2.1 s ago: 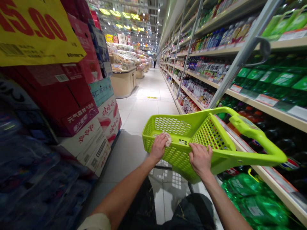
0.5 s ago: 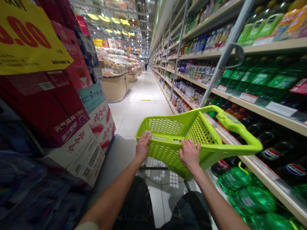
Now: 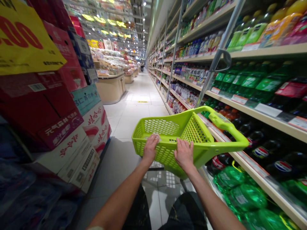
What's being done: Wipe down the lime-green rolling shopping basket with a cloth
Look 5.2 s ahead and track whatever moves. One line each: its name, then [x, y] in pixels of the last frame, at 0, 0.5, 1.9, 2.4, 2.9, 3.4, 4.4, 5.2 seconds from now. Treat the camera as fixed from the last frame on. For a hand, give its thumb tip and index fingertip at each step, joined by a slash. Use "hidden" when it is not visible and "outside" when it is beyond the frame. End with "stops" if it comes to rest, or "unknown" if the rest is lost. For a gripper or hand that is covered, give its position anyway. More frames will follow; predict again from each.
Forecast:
small whitish cloth: [156, 137] [151, 137] [144, 135] [143, 135] [148, 136] [135, 136] [137, 136] [161, 139]
left hand: [152, 143]/[158, 138] [149, 144]/[155, 138] [144, 143]/[150, 137] [144, 144]/[149, 138] [148, 144]/[154, 138] [136, 142]/[141, 137] [138, 142]/[143, 137] [155, 147]/[163, 141]

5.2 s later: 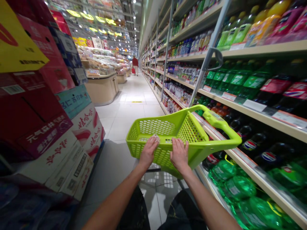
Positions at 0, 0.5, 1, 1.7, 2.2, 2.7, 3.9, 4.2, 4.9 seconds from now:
small whitish cloth: [156, 139] [161, 141] [155, 143] [192, 144] [202, 140] [207, 137] [201, 134] [212, 133] [226, 127]
left hand: [151, 148]/[158, 141] [155, 148]/[160, 139] [148, 152]/[155, 140] [150, 150]/[156, 140] [152, 149]/[157, 139] [152, 149]/[157, 138] [151, 148]/[155, 138] [148, 148]/[152, 137] [144, 148]/[147, 137]
right hand: [173, 150]/[172, 139] [169, 150]/[168, 137] [156, 147]/[154, 138] [201, 151]/[193, 143] [211, 145]/[203, 138] [214, 143]/[207, 134] [207, 141]/[202, 136] [215, 140]/[210, 133] [225, 133]/[223, 127]

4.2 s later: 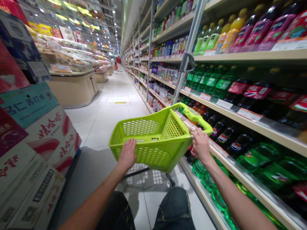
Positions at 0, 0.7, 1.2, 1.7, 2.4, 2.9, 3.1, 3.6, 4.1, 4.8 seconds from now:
lime-green rolling shopping basket: [151, 137] [152, 137] [153, 135] [156, 135] [153, 134] [151, 134] [152, 133] [155, 135] [160, 133] [159, 132]
small whitish cloth: [193, 131] [204, 125] [200, 123] [183, 126] [164, 133] [159, 133] [162, 134] [168, 142] [154, 150] [176, 150]
left hand: [132, 153]/[136, 141] [126, 153]/[130, 141] [130, 153]/[132, 141] [133, 156]/[136, 143] [130, 159]/[134, 150] [140, 157]/[138, 158] [145, 160]/[145, 152] [137, 156]/[141, 149] [142, 157]/[147, 149] [144, 158]/[150, 150]
right hand: [196, 138]/[191, 132] [203, 130]/[202, 125] [197, 128]/[193, 125] [186, 131]/[182, 126] [167, 140]/[162, 134] [163, 140]/[157, 134] [166, 141]/[159, 136] [173, 150]/[166, 144] [159, 160]/[152, 152] [175, 157]/[169, 150]

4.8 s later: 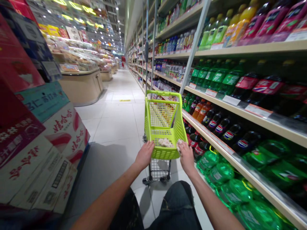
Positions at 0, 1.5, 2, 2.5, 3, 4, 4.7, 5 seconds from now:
small whitish cloth: [180, 145] [165, 148] [162, 150] [168, 145] [170, 144] [172, 145] [172, 145] [180, 143]
left hand: [148, 153]/[155, 145] [151, 155]/[156, 145] [149, 157]/[154, 145] [149, 157]/[154, 146] [149, 158]/[155, 146] [150, 157]/[156, 146] [153, 144]/[154, 143] [164, 147]/[163, 147]
right hand: [179, 152]/[173, 145] [171, 155]/[164, 147] [169, 157]/[162, 148] [175, 151]/[170, 143] [175, 152]/[168, 146] [176, 153]/[170, 145] [176, 151]/[170, 143] [184, 149]/[178, 141]

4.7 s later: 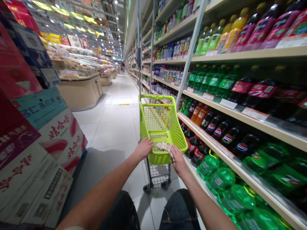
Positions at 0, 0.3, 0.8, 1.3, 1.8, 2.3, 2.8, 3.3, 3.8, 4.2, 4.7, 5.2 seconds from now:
lime-green rolling shopping basket: [161, 130] [157, 131] [151, 134] [146, 135] [145, 136] [145, 136] [146, 136] [146, 136] [145, 136] stops
small whitish cloth: [171, 150] [179, 148] [185, 148] [177, 143] [171, 141] [143, 136] [125, 131] [130, 131] [145, 137] [162, 138] [172, 142] [183, 145]
left hand: [152, 150]/[153, 149] [163, 153]/[162, 153] [138, 140]/[145, 132] [145, 148]/[149, 137] [131, 145]/[134, 132] [122, 143]/[126, 129] [112, 142]/[112, 127] [114, 142]/[114, 127] [135, 146]/[139, 134] [142, 147]/[145, 136] [145, 149]/[148, 137] [146, 151]/[148, 138]
right hand: [175, 157]/[170, 149] [183, 154]/[178, 146] [189, 158]/[183, 148] [179, 150]/[174, 142] [173, 148]/[168, 140] [148, 145]/[142, 136] [130, 139]/[123, 130] [130, 141]/[124, 132] [149, 144]/[144, 136] [165, 145]/[160, 137] [174, 148]/[170, 140] [187, 147]/[184, 140]

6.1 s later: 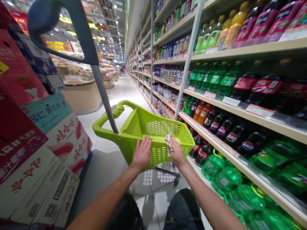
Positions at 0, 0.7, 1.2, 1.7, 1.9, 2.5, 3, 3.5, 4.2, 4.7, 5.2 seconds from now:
lime-green rolling shopping basket: [146, 137] [146, 137] [146, 136] [147, 137] [148, 137] [148, 138] [149, 138] [152, 137] [151, 136] [152, 137] [152, 141]
small whitish cloth: [169, 142] [173, 142] [166, 141] [165, 143] [182, 141] [156, 141] [171, 138] [131, 133] [132, 116] [126, 132] [134, 141]
left hand: [149, 152]/[151, 139] [148, 152]/[151, 139] [149, 152]/[151, 140] [148, 152]/[151, 139] [144, 149]/[146, 137] [140, 148]/[141, 136] [134, 147]/[138, 136] [123, 141]/[125, 130] [121, 144]/[125, 132] [120, 145]/[124, 131] [120, 147]/[123, 132]
right hand: [174, 148]/[169, 139] [178, 148]/[174, 140] [173, 149]/[168, 142] [170, 150]/[165, 142] [181, 148]/[178, 140] [158, 142]/[157, 135] [173, 141]/[171, 135] [137, 137]/[131, 127] [135, 121]/[126, 112] [131, 134]/[120, 134] [142, 145]/[134, 140]

